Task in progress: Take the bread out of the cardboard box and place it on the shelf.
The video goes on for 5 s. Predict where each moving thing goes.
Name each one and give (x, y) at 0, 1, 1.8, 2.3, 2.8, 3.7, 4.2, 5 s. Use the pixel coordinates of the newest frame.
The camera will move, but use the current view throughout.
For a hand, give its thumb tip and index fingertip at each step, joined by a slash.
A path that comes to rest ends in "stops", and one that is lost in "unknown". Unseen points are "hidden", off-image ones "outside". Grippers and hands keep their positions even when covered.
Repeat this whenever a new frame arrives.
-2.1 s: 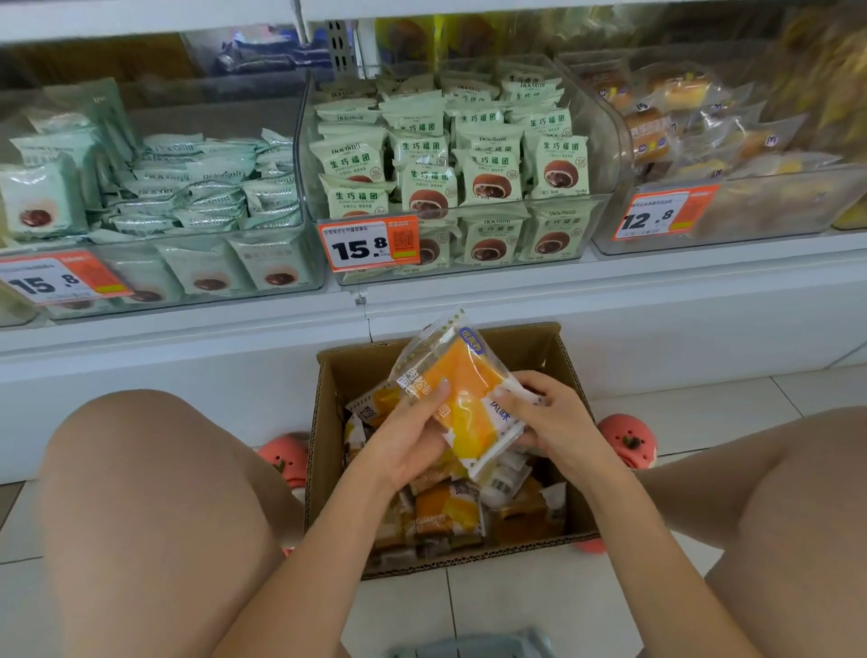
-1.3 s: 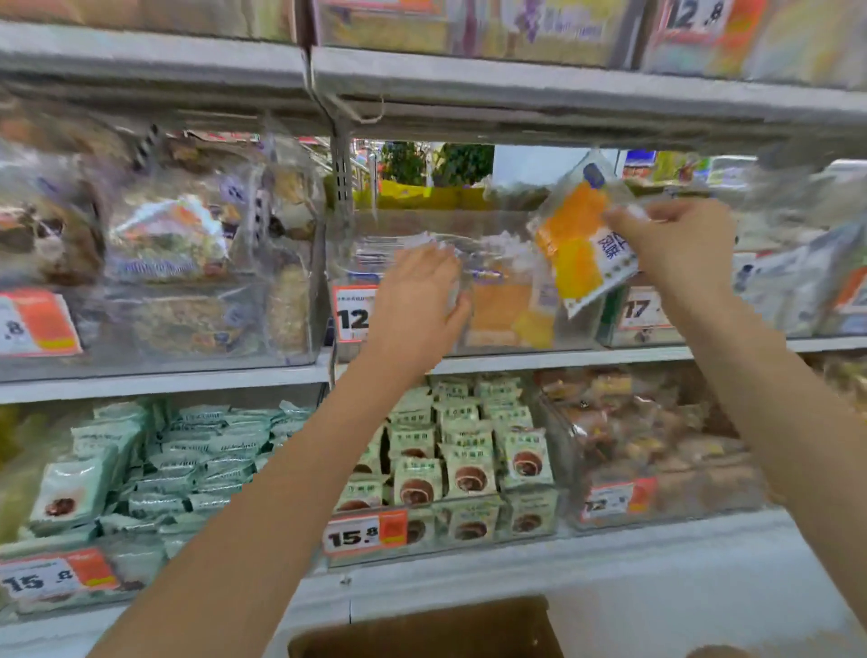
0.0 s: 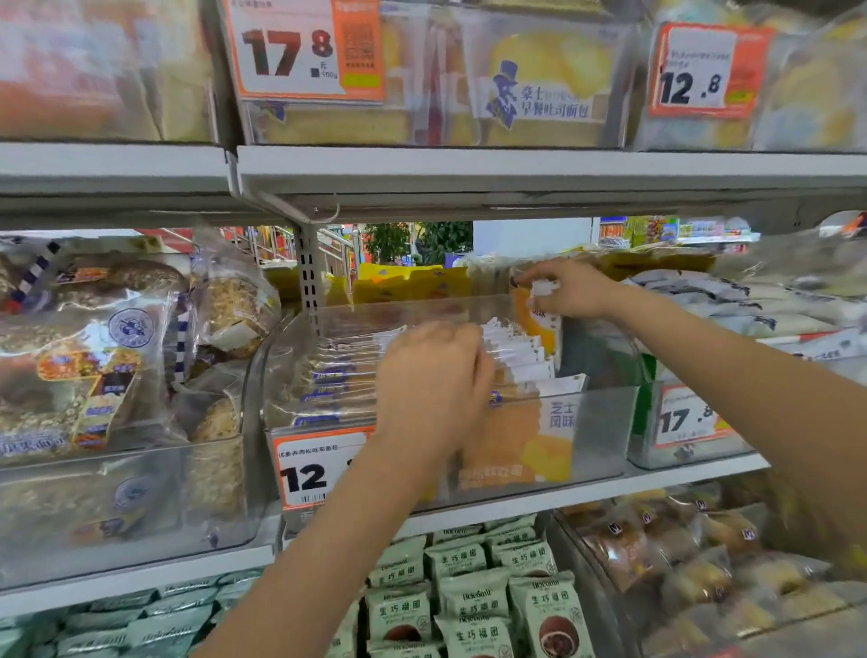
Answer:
orange and white toast bread packet: (538, 315) (537, 332) (535, 327) (541, 341) (526, 332) (500, 318) (509, 321) (522, 326)
left hand: (475, 338)/(470, 348) (533, 320)/(524, 307) (518, 308)/(514, 302) (539, 321)/(541, 322) (509, 322)/(508, 325) (491, 292)/(496, 300) (495, 315)/(501, 325) (488, 293)/(492, 301)
right hand: (526, 301)/(517, 277) (537, 289)/(523, 290) (518, 283)/(526, 290) (523, 303)/(528, 316) (558, 359)/(552, 342) (555, 318)/(541, 313) (556, 333)/(535, 327) (568, 322)/(547, 324)

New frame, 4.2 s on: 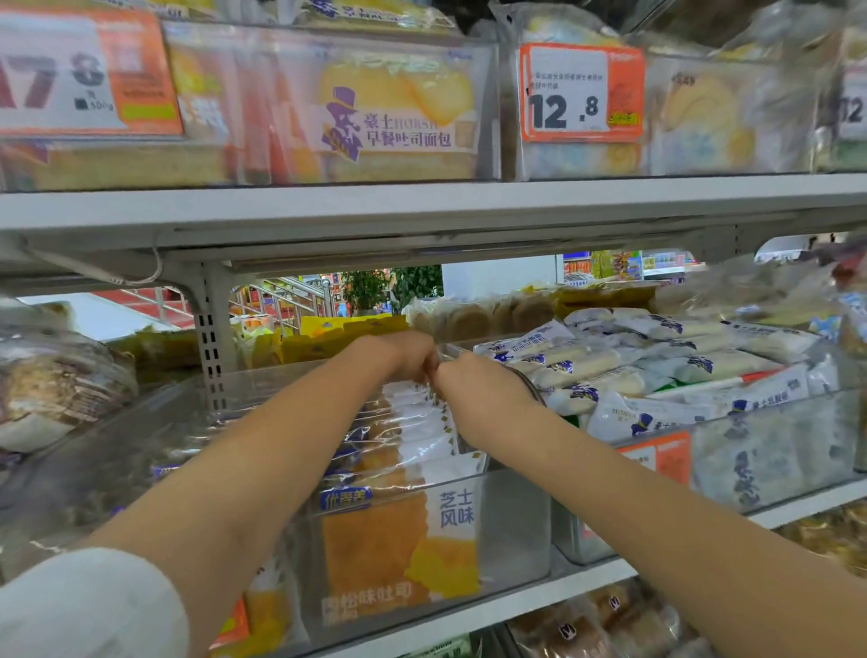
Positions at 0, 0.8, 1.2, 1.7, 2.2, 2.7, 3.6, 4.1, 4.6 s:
orange and white toast bread packet: (426, 378) (444, 382) (438, 388) (451, 401) (437, 408) hidden hidden hidden hidden
left hand: (417, 370)/(422, 382) (408, 345)/(414, 354) (407, 357)/(409, 365) (399, 404)/(428, 388) (400, 393)/(430, 382) (448, 364)/(457, 345) outside outside outside
right hand: (466, 392)/(445, 385) (486, 376)/(468, 378) (455, 378)/(417, 345) (476, 387)/(434, 385) (464, 436)/(441, 381) (442, 384)/(433, 350) outside outside unknown

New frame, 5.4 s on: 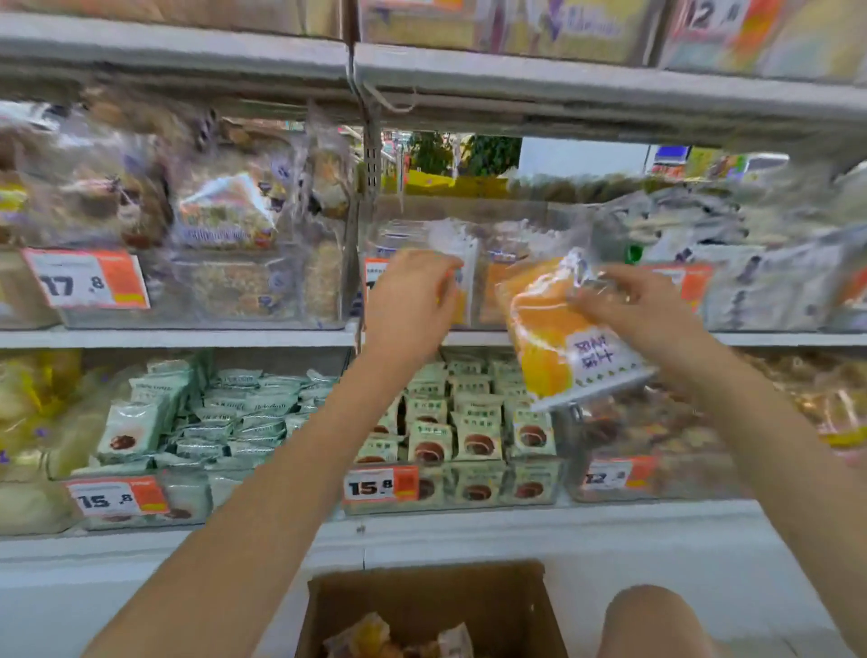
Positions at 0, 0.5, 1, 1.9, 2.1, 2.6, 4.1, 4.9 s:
orange and white toast bread packet: (569, 330) (596, 205) (595, 231) (583, 273) stops
orange and white toast bread packet: hidden hidden hidden hidden hidden outside (461, 631) (653, 256)
left hand: (445, 281)/(452, 265) (571, 241)/(548, 256) (573, 238)/(551, 247) (557, 248)/(559, 239) (528, 361)/(537, 350) outside (415, 592)/(423, 589) (562, 228)/(570, 229)
right hand: (564, 288)/(573, 273) (584, 178)/(600, 174) (581, 215)/(586, 201) (597, 194)/(573, 182) (594, 321)/(572, 319) outside (501, 579)/(503, 572) (662, 217)/(655, 244)

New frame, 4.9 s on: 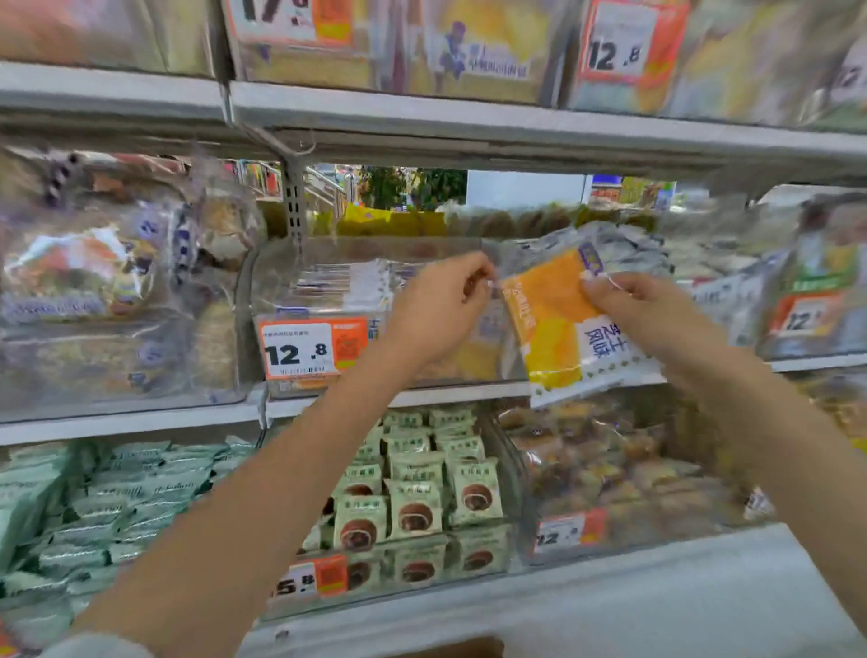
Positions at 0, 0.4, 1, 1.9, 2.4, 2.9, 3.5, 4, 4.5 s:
orange and white toast bread packet: (572, 319) (596, 206) (522, 247) (526, 283) (526, 299) (529, 310) (530, 333) stops
left hand: (481, 281)/(491, 282) (530, 284)/(508, 303) (511, 290)/(500, 301) (511, 295)/(502, 302) (497, 244)/(496, 251) (525, 277)/(511, 289) (524, 282)/(528, 267) (507, 283)/(495, 298) (456, 276)/(494, 271)
right hand: (579, 272)/(575, 300) (595, 159)/(614, 197) (517, 212)/(531, 212) (493, 253)/(507, 252) (480, 279)/(497, 276) (511, 258)/(506, 269) (521, 288)/(515, 262) (518, 287)/(513, 290) (520, 281)/(512, 271)

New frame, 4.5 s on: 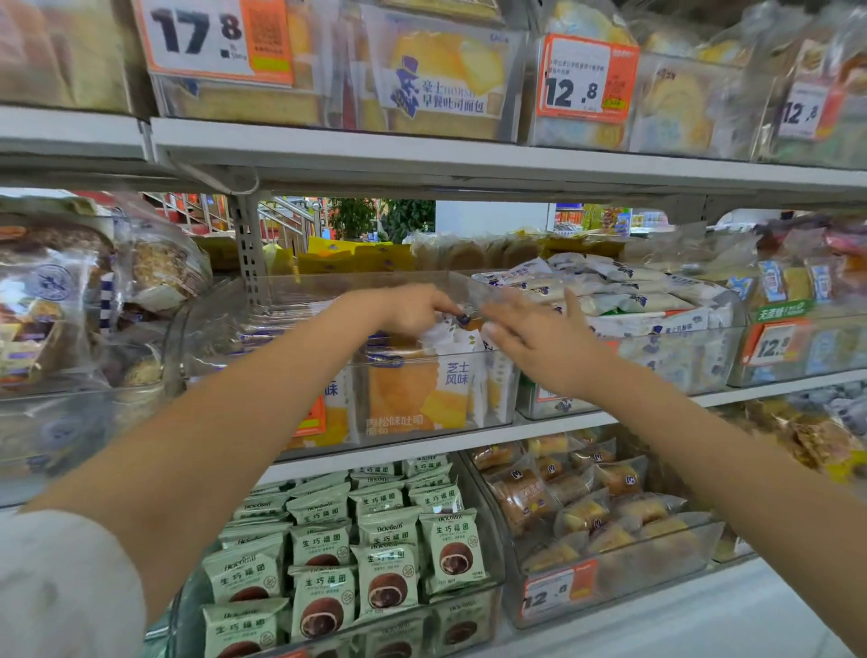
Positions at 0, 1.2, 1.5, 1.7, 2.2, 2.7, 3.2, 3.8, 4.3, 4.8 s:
orange and white toast bread packet: hidden hidden outside outside outside outside (349, 249) (313, 270) (309, 272) (304, 272)
left hand: (422, 316)/(462, 309) outside outside outside outside outside (256, 340)/(258, 339) (272, 352)/(272, 365) (272, 353)/(272, 371) (296, 517)/(313, 471)
right hand: (489, 324)/(480, 311) outside outside outside outside outside (357, 247)/(362, 240) (316, 261)/(338, 246) (315, 273)/(350, 262) (391, 531)/(368, 531)

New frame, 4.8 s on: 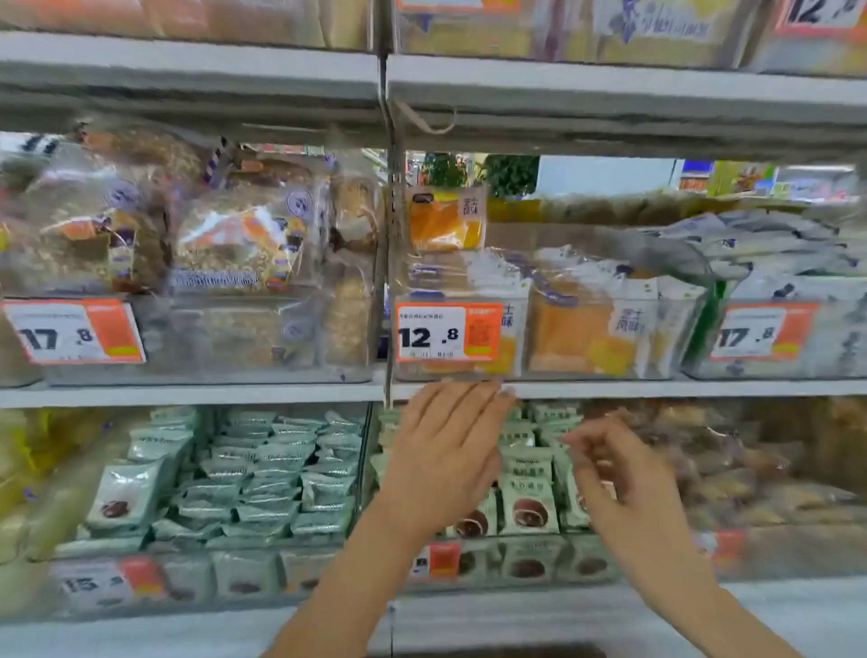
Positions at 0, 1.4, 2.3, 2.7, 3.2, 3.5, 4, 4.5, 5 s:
orange and white toast bread packet: outside outside outside outside outside (465, 451) (522, 183) (446, 217) (447, 218)
left hand: (489, 427)/(504, 390) outside outside outside (388, 649)/(407, 605) (389, 409)/(413, 387) (454, 266)/(441, 290) (449, 271)/(442, 298) (448, 269)/(445, 296)
right hand: (570, 455)/(558, 448) outside outside outside outside (479, 455)/(470, 425) (533, 173)/(529, 167) (444, 212)/(452, 202) (453, 235)/(481, 201)

